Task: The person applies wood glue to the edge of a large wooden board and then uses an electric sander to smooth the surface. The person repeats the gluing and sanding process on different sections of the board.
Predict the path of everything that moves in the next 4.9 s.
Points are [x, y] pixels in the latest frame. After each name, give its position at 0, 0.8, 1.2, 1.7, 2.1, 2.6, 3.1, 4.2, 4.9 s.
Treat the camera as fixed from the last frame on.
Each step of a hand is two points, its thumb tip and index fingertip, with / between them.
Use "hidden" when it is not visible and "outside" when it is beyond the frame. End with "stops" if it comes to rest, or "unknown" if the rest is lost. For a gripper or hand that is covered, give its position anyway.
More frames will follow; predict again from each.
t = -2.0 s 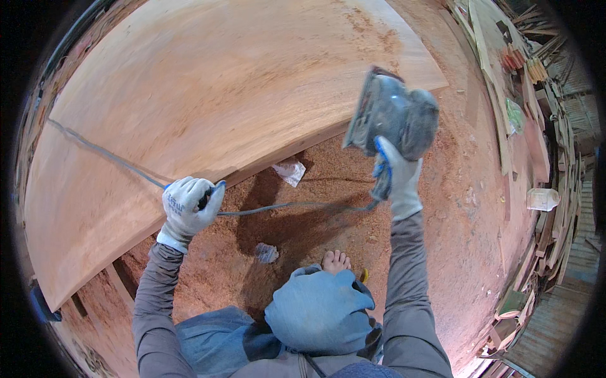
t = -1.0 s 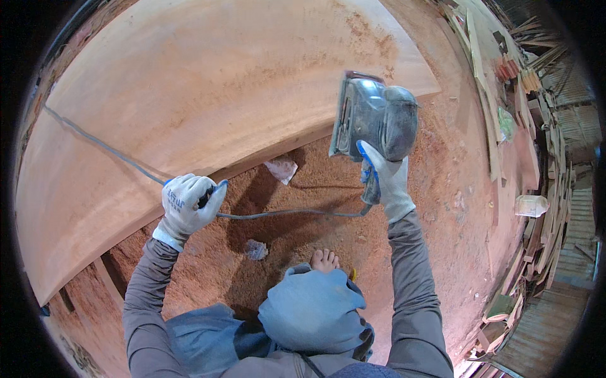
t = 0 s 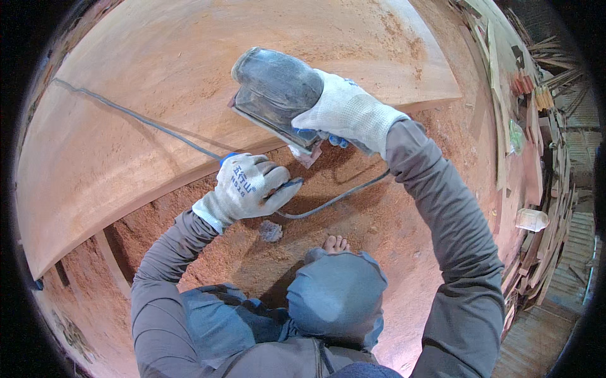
grey corded electric sander: [276, 96] [402, 81] [275, 93] [410, 70] [366, 71] [262, 99] [415, 79] [409, 82] [318, 91]
left hand: [296, 188]/[275, 188] [297, 142]/[292, 92] [295, 134]/[287, 76] [408, 97]/[405, 65] [371, 105]/[364, 70] [297, 137]/[286, 85] [409, 105]/[413, 63] [403, 113]/[404, 71] [337, 128]/[336, 90]
right hand: [302, 115]/[306, 87] [414, 99]/[417, 89] [311, 114]/[305, 91] [420, 98]/[424, 85] [381, 94]/[385, 74] [317, 108]/[322, 104] [423, 97]/[434, 93] [420, 102]/[434, 97] [367, 106]/[373, 102]

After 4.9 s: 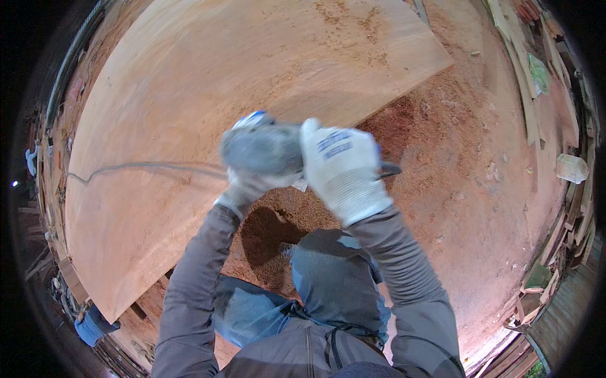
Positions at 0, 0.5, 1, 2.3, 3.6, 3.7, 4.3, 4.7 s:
grey corded electric sander: [263, 151] [339, 97] [234, 192] [187, 225] [332, 179] [359, 157] [309, 179] [321, 177]
left hand: [300, 170]/[286, 132] [354, 132]/[338, 73] [272, 201]/[241, 157] [232, 240]/[219, 206] [212, 241]/[186, 221] [207, 239]/[178, 221] [205, 232]/[176, 214] [202, 232]/[175, 215]
right hand: [314, 148]/[320, 140] [377, 112]/[385, 102] [283, 189]/[280, 164] [198, 248]/[187, 213] [329, 203]/[367, 179] [356, 178]/[398, 156] [309, 201]/[345, 170] [315, 200]/[353, 171]

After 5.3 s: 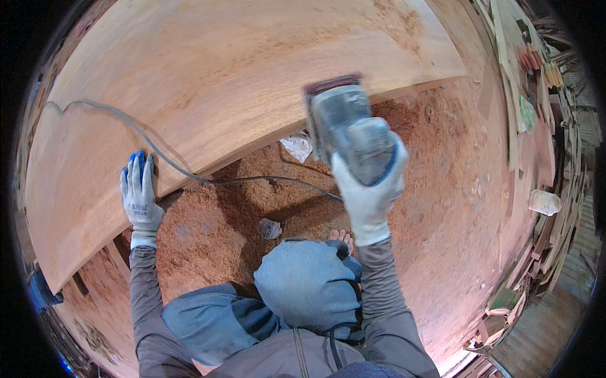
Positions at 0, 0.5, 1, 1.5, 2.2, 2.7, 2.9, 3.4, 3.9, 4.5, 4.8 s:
grey corded electric sander: [347, 128] [340, 125] [431, 102] [379, 117] [365, 125] [429, 102] [441, 86] [408, 65] [294, 56] [355, 64] [415, 61]
left hand: [171, 188]/[146, 155] [170, 190]/[144, 155] [173, 187]/[146, 153] [173, 188]/[146, 154] [172, 185]/[143, 153] [297, 129]/[298, 82] [360, 123]/[369, 81] [285, 158]/[300, 116] [182, 167]/[170, 133] [137, 234]/[129, 220] [193, 292]/[194, 288]
right hand: [331, 159]/[383, 131] [329, 162]/[381, 130] [441, 103]/[461, 104] [365, 139]/[410, 123] [347, 152]/[396, 132] [429, 96]/[455, 94] [453, 68]/[474, 61] [400, 21]/outside [278, 62]/[301, 22] [345, 66]/[373, 23] [413, 60]/[439, 30]

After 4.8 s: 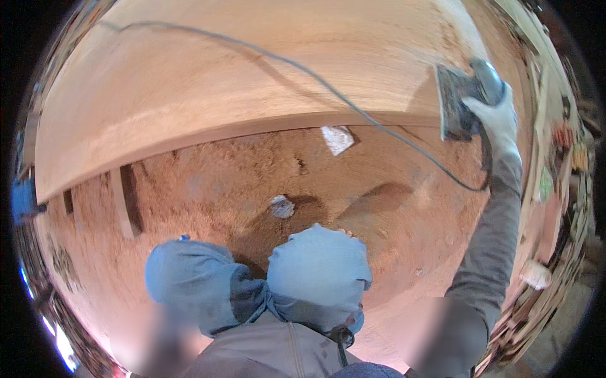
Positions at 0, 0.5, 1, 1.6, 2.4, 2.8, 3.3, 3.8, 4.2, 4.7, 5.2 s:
grey corded electric sander: [466, 99] [342, 77] [158, 106] [234, 62] [210, 29] [218, 5] outside outside outside outside outside
white glue bottle with red nozzle: hidden [166, 262] [169, 261] [166, 262] [321, 146] [441, 179] [442, 142] [464, 133] [375, 141] [462, 144] [366, 156]
left hand: [181, 246]/[182, 243] [190, 257]/[190, 260] [178, 244]/[175, 263] [168, 250]/[165, 257] [225, 81]/[221, 37] [229, 8]/[220, 0] [229, 22]/[241, 9] [231, 23]/[241, 18] [242, 18]/[256, 8] [232, 13]/outside [234, 18]/[246, 3]
right hand: [465, 97]/[494, 79] [356, 96]/[377, 36] [189, 108]/[195, 56] [268, 69]/[275, 33] [291, 166]/[329, 116] [414, 175]/[446, 170] [407, 143]/[433, 127] [441, 129]/[461, 118] [356, 149]/[379, 115] [437, 143]/[465, 130] [349, 166]/[367, 141]

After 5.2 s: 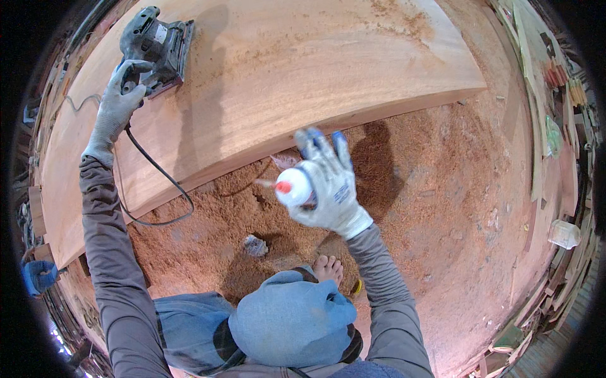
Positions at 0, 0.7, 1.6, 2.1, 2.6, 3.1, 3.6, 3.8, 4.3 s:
white glue bottle with red nozzle: [295, 187] [277, 190] [312, 162] [398, 167] stops
right hand: [295, 196]/[305, 164] [279, 200]/[290, 174] [307, 168]/[329, 144] [383, 174]/[416, 145] [395, 173]/[413, 135] [389, 174]/[412, 137] stops

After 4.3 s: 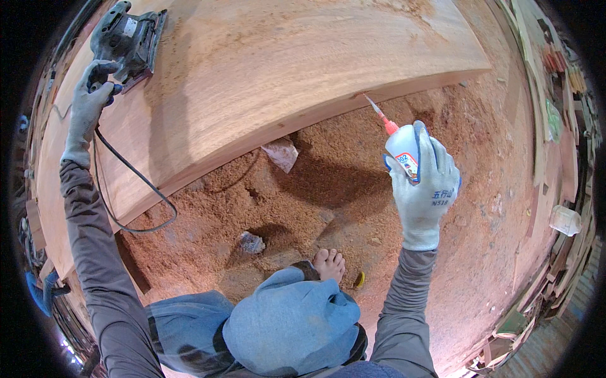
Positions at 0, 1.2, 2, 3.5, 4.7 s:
white glue bottle with red nozzle: [404, 149] [391, 153] [419, 145] [437, 136] [432, 137]
right hand: [388, 159]/[419, 123] [378, 161]/[408, 123] [403, 150]/[435, 119] [424, 143]/[454, 117] [411, 142]/[448, 117]

